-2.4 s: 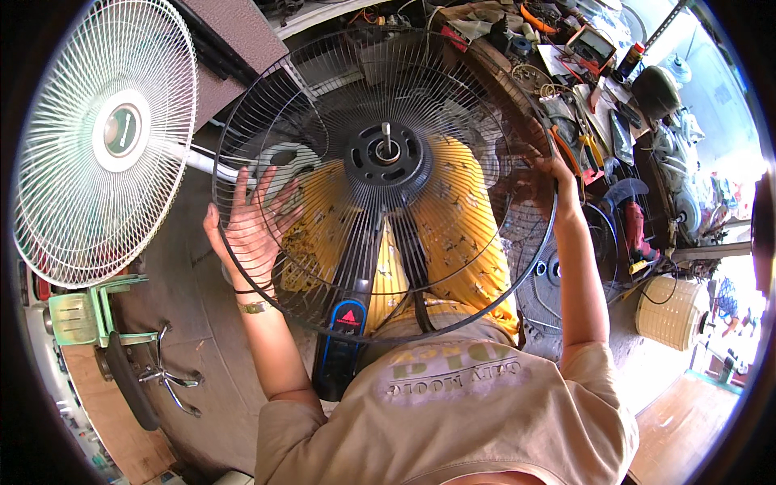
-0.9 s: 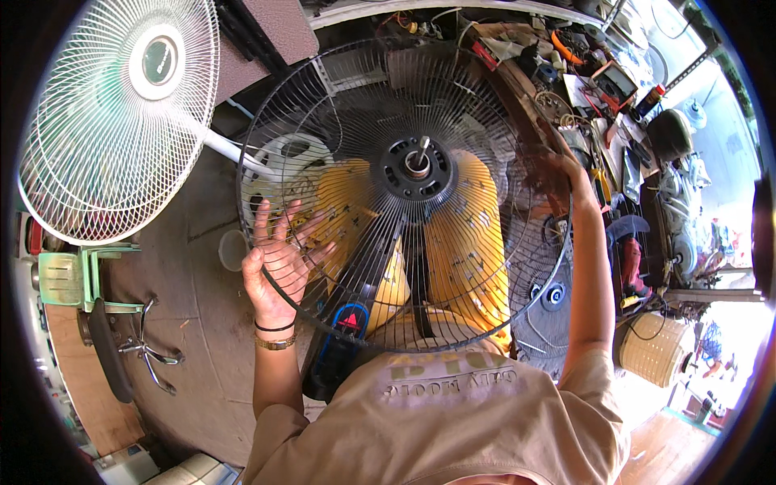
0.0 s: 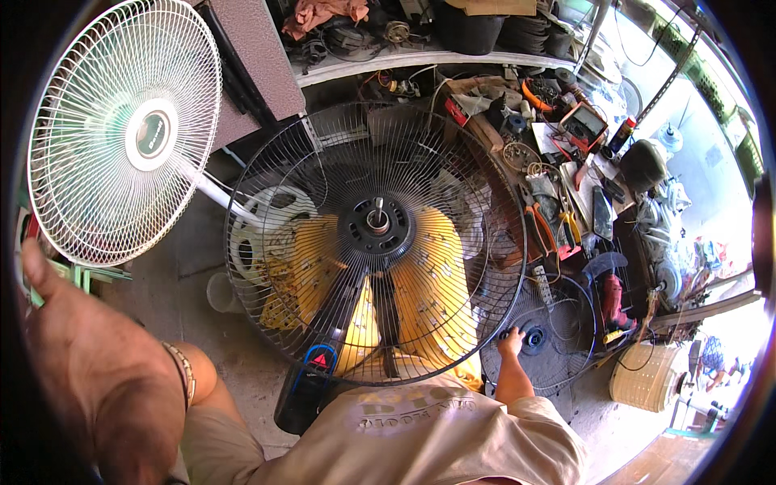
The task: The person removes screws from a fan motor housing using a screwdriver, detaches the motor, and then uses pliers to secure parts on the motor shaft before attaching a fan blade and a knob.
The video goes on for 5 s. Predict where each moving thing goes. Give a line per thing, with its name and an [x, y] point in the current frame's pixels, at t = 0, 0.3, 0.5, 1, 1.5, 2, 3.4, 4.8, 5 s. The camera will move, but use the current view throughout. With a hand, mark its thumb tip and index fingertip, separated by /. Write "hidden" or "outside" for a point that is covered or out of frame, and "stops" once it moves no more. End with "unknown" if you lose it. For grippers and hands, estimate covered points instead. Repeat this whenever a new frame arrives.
black plastic guard lock ring: hidden [558, 327] [617, 285] [588, 262] [542, 230] [455, 178] [398, 222] [397, 226] [392, 224]
right hand: [507, 340]/[518, 328] [573, 320]/[568, 322] [637, 274]/[634, 270] [597, 403]/[661, 337] [565, 336]/[655, 256] [445, 210]/[450, 156] [413, 242]/[410, 209] [406, 247]/[402, 212] [401, 240]/[396, 206]

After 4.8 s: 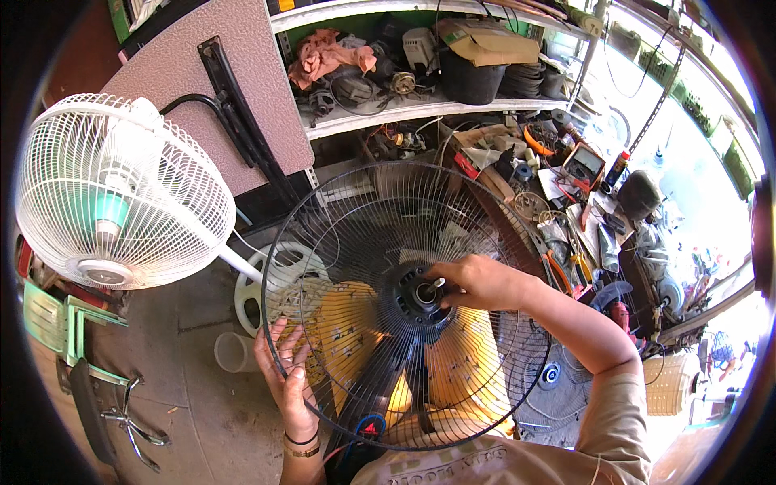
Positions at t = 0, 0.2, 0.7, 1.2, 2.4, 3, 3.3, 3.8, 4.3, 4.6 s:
black fan with wire rear guard: [420, 301] [417, 300] [419, 298] [419, 298] [416, 301] [415, 294] [411, 295] [406, 298] stops
left hand: [300, 372]/[266, 322] [297, 370]/[265, 323] [298, 371]/[266, 323] [299, 372]/[267, 323] [306, 377]/[268, 325] [304, 362]/[273, 320] [298, 378]/[285, 325] stops
right hand: [439, 313]/[431, 279] [435, 308]/[428, 275] [433, 313]/[418, 274] [429, 315]/[416, 280] [439, 313]/[427, 278] [437, 309]/[421, 275] [427, 314]/[415, 278] [418, 312]/[431, 285] [419, 310]/[411, 276] [415, 306]/[412, 271]

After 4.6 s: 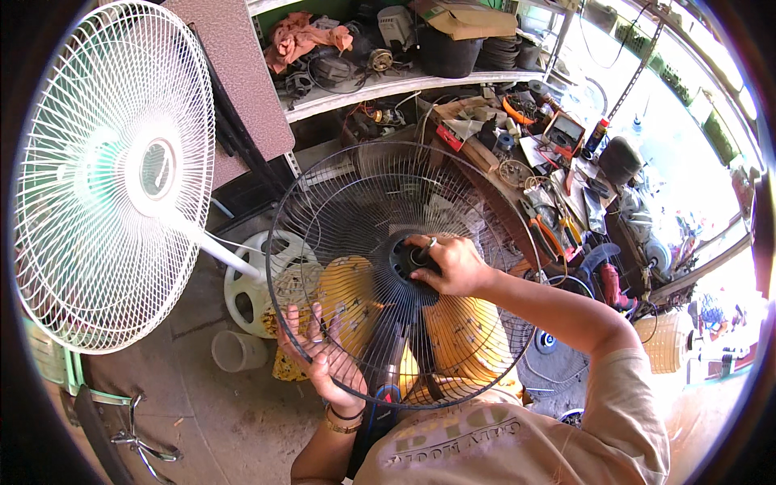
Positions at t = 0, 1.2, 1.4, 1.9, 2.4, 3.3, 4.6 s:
black fan with wire rear guard: [411, 266] [423, 263] [425, 263] [428, 262] [433, 262] [432, 254] [423, 278]
translucent blue fan blade: [598, 258] [598, 258] [598, 258] [598, 258] [598, 258] [596, 266] [437, 232]
left hand: [322, 355]/[285, 311] [310, 345]/[276, 303] [310, 345]/[277, 303] [311, 344]/[276, 301] [292, 318]/[233, 286] [413, 248]/[419, 239] [410, 290]/[417, 260]
right hand: [419, 276]/[412, 240] [436, 251]/[429, 236] [433, 241]/[432, 228] [431, 246]/[440, 231] [445, 234]/[442, 225] [581, 272]/[589, 269] [472, 183]/[459, 174]

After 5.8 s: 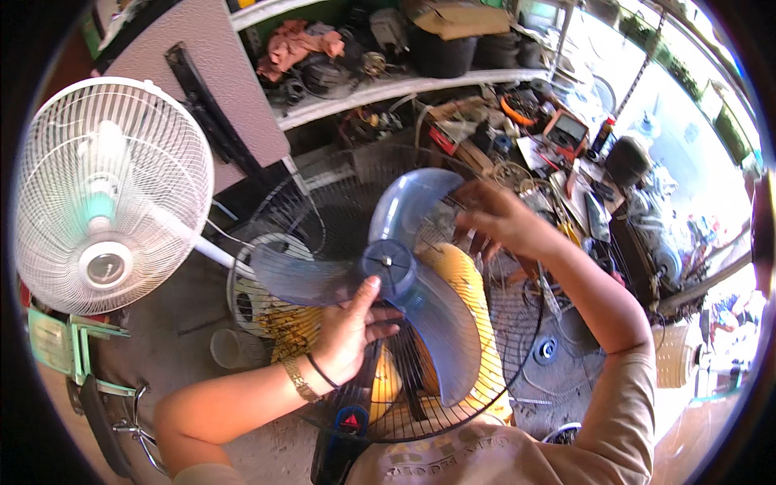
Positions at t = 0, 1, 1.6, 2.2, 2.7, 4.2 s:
translucent blue fan blade: [388, 267] [386, 266] [382, 271] [383, 280] [380, 282] [368, 203]
round black blade knob: hidden [551, 342] [505, 217] [369, 259] [364, 258] hidden
left hand: [373, 282]/[382, 284] [364, 280]/[384, 281] [367, 282]/[389, 279] [363, 282]/[381, 281] [362, 284]/[379, 282] [355, 196]/[374, 201]
right hand: [464, 215]/[464, 199] [544, 337]/[551, 336] [515, 233]/[500, 209] [384, 270]/[368, 246] [376, 270]/[362, 246] [512, 190]/[512, 190]

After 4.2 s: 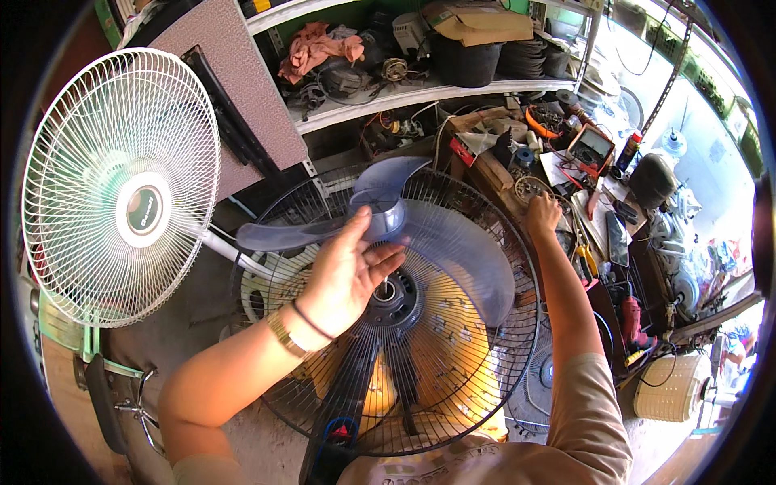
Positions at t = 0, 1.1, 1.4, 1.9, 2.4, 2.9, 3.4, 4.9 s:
translucent blue fan blade: [378, 216] [429, 200] stops
small metal shaft pin: hidden [445, 227] [431, 235] [381, 253] [371, 252] [390, 277] [391, 278] [561, 226]
left hand: [364, 209]/[385, 214] [444, 237]/[439, 230] [433, 242]/[424, 244] [370, 256]/[364, 260] [361, 256]/[363, 244] [386, 275]/[386, 284] [389, 277]/[383, 287] [559, 226]/[551, 218]
right hand: [537, 206]/[538, 206] [453, 230]/[456, 225] [461, 235]/[459, 229] [400, 255]/[396, 258] [410, 260]/[416, 258] [396, 281]/[404, 283] [398, 283]/[407, 289] [521, 316]/[525, 310]

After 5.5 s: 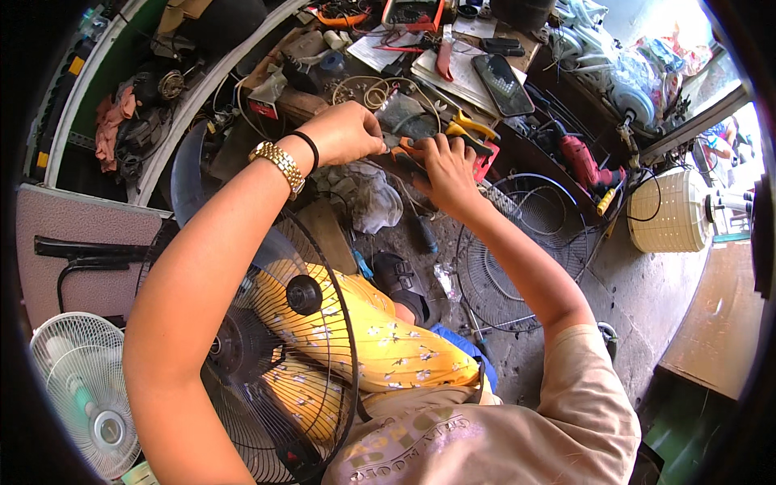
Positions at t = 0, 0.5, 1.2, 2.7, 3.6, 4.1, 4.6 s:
orange and black pliers: [412, 158] [453, 108] [472, 114] [472, 114] [472, 114] [472, 114] hidden
claw hammer: hidden hidden hidden hidden hidden [553, 118] [455, 121]
left hand: [381, 149]/[370, 150] [405, 170]/[396, 163] [393, 143]/[383, 138] [148, 307]/[144, 296] [125, 351]/[123, 350] [164, 367]/[159, 361] [163, 384]/[159, 376]
right hand: [420, 179]/[421, 145] [463, 121]/[468, 97] [517, 195]/[514, 194] [489, 197]/[487, 194] [495, 168]/[502, 170] [541, 129]/[541, 121] [457, 145]/[458, 128]

